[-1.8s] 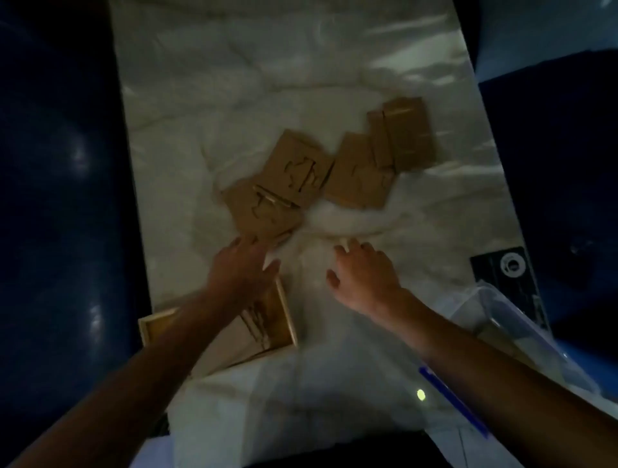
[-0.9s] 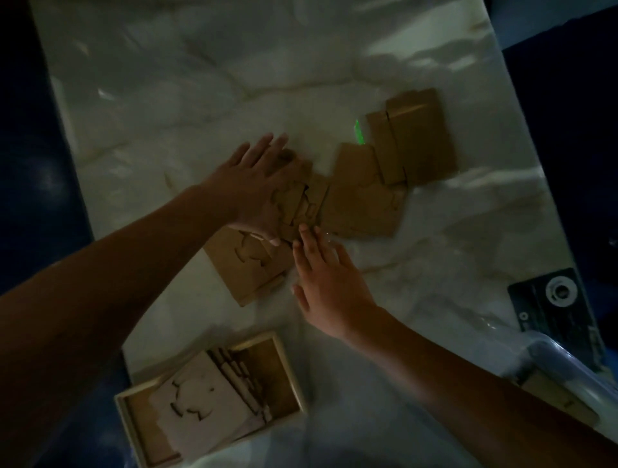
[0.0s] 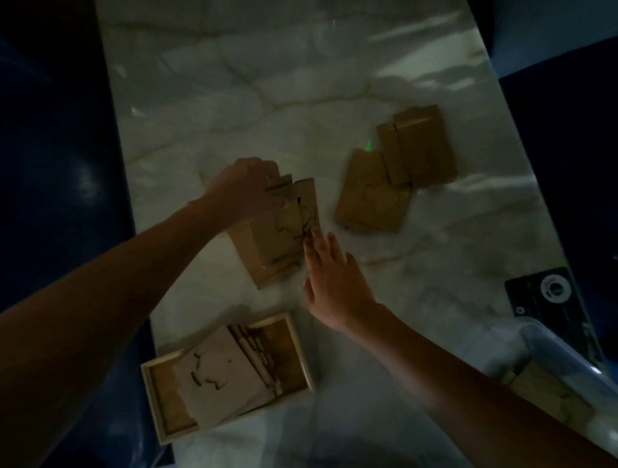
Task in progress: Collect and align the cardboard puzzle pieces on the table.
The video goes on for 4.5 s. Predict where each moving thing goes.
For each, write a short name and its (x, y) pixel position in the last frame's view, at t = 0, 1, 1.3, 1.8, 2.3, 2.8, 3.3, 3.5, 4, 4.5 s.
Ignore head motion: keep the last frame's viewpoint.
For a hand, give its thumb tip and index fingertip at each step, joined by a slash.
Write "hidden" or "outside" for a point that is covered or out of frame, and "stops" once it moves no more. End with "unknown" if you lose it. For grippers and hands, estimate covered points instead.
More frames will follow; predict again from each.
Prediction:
brown die-cut cardboard piece: (284, 222) (316, 311) (318, 339) (319, 391) (342, 431) (361, 426) (363, 427) (362, 424) (364, 417) (366, 404)
left hand: (283, 197)/(274, 179) (299, 298)/(293, 287) (282, 324)/(287, 313) (279, 368)/(286, 364) (316, 420)/(311, 405) (335, 424)/(329, 401) outside/(347, 405) outside/(346, 402) (365, 466)/(347, 399) (367, 462)/(354, 395)
right hand: (305, 278)/(309, 235) (355, 282)/(356, 273) (354, 317)/(360, 296) (336, 444)/(366, 345) outside/(366, 397) (376, 465)/(380, 398) (371, 459)/(369, 397) (369, 459)/(368, 397) (372, 455)/(370, 395) (385, 428)/(382, 397)

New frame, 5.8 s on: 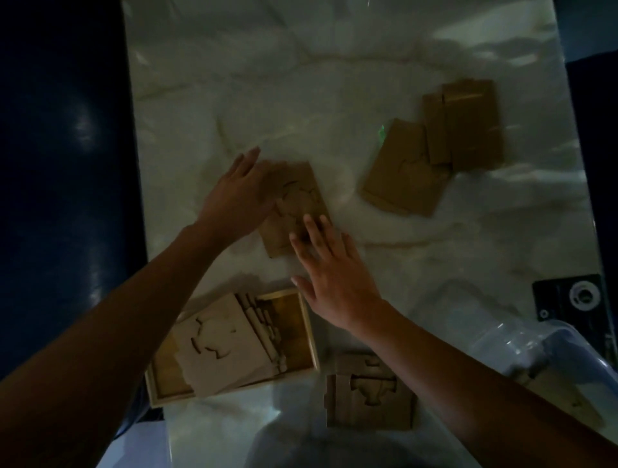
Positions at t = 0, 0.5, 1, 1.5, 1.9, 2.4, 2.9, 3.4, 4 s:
brown die-cut cardboard piece: (290, 207) (292, 212) (289, 221) (295, 239) (322, 268) (357, 316) (362, 356) (372, 384) (360, 418)
left hand: (276, 198)/(272, 158) (269, 193)/(262, 163) (260, 192)/(258, 199) (262, 220)/(271, 222) (282, 257)/(291, 251) (320, 292)/(334, 297) (324, 317)/(341, 324) (334, 344)/(352, 348) (331, 383)/(341, 391)
right hand: (294, 275)/(298, 229) (297, 276)/(312, 232) (305, 271)/(319, 235) (338, 241)/(343, 232) (361, 244)/(356, 250) (389, 284)/(383, 287) (407, 322)/(396, 346) (413, 363)/(414, 349) outside/(368, 383)

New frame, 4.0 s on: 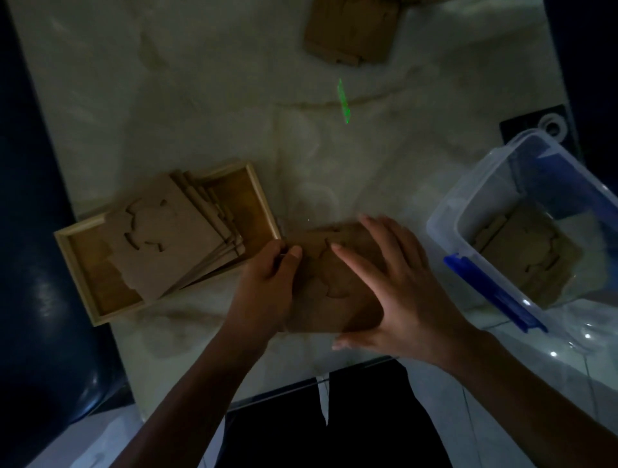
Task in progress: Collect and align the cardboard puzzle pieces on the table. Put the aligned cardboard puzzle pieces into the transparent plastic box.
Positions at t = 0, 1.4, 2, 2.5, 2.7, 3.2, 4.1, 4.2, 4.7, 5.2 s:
brown die-cut cardboard piece: (333, 280) (339, 269) (342, 267) stops
left hand: (296, 247)/(308, 255) (348, 318)/(330, 234) (340, 314)/(329, 232) (338, 324)/(333, 245) (339, 318)/(331, 251) (349, 272)/(333, 237) (367, 61)/(353, 30) (379, 35)/outside (406, 6)/outside (402, 3)/outside
right hand: (332, 341)/(337, 241) (352, 314)/(343, 238) (359, 310)/(344, 237) (357, 314)/(341, 240) (355, 308)/(338, 240) (350, 292)/(350, 239) (391, 68)/(396, 41) (399, 45)/(405, 17) (404, 15)/outside outside

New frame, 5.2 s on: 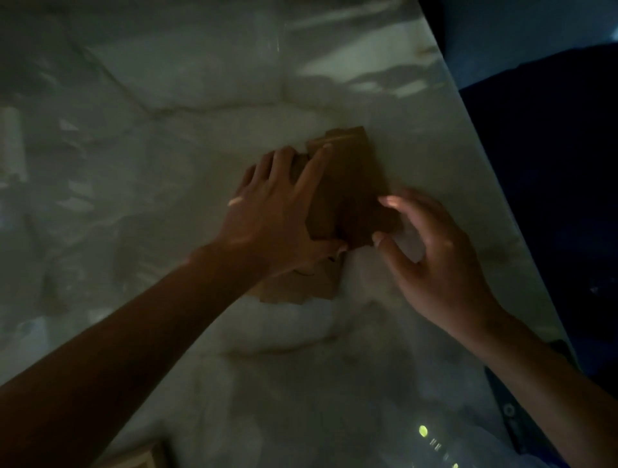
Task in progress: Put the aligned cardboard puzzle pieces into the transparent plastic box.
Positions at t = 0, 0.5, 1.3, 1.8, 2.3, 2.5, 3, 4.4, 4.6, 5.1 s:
brown die-cut cardboard piece: (348, 190) (341, 242) (342, 315) (316, 326) (249, 367) (253, 378) (274, 375) (262, 446) outside outside
left hand: (346, 246)/(321, 144) (335, 313)/(299, 200) (305, 417)/(267, 289) (231, 372)/(246, 384) (161, 391)/(208, 391) (169, 415)/(199, 407) (165, 430)/(199, 406) outside outside outside
right hand: (376, 233)/(384, 198) (395, 213)/(398, 193) (333, 330)/(319, 300) (291, 366)/(279, 356) outside/(195, 424) outside/(192, 441) (286, 393)/(276, 380) outside outside outside

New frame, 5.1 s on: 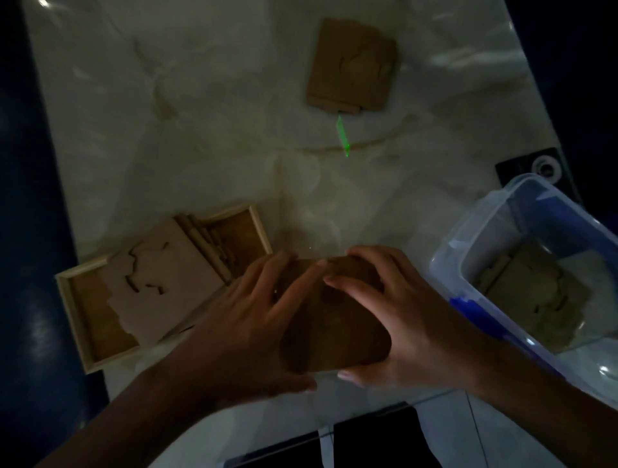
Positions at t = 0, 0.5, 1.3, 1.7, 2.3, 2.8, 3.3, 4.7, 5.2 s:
brown die-cut cardboard piece: (334, 314) (342, 326) (351, 310) (351, 309) (351, 308) (351, 309) (352, 306) (360, 235) (360, 235)
left hand: (323, 398)/(320, 261) (332, 397)/(330, 298) (336, 369)/(344, 280) (341, 356)/(354, 277) (321, 364)/(346, 290) (324, 372)/(333, 304) (328, 342)/(332, 297) (341, 134)/(322, 120) (365, 109)/(360, 26)
right hand: (339, 375)/(330, 278) (360, 387)/(365, 304) (368, 363)/(374, 292) (364, 360)/(369, 289) (379, 359)/(369, 291) (380, 359)/(370, 292) (367, 338)/(366, 287) (372, 156)/(366, 133) (374, 103)/(372, 70)

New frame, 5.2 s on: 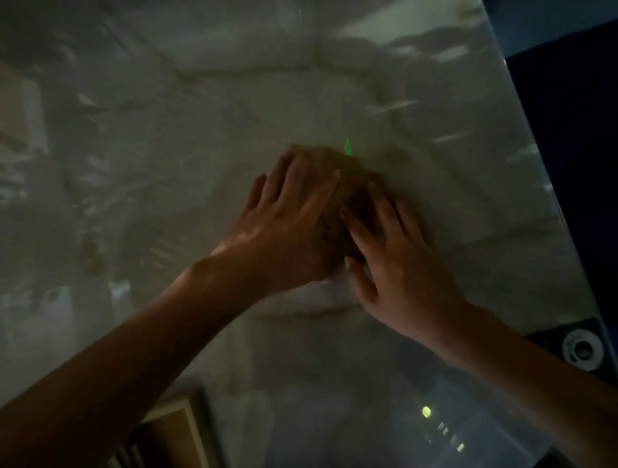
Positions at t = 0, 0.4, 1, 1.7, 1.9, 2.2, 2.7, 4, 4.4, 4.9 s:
brown die-cut cardboard piece: (326, 209) (330, 211) (327, 224) (329, 233) (325, 238) (318, 237) (311, 256) outside outside outside
left hand: (339, 274)/(335, 169) (337, 278)/(348, 161) (317, 193)/(310, 139) (315, 214)/(283, 190) (308, 215)/(276, 200) (297, 211)/(271, 209) (273, 240)/(263, 235) outside/(225, 467) outside outside
right hand: (353, 258)/(353, 211) (344, 264)/(350, 211) (364, 256)/(351, 210) (321, 275)/(348, 208) (316, 290)/(344, 208) (315, 291)/(338, 203) (362, 228)/(387, 192) outside/(297, 454) outside outside

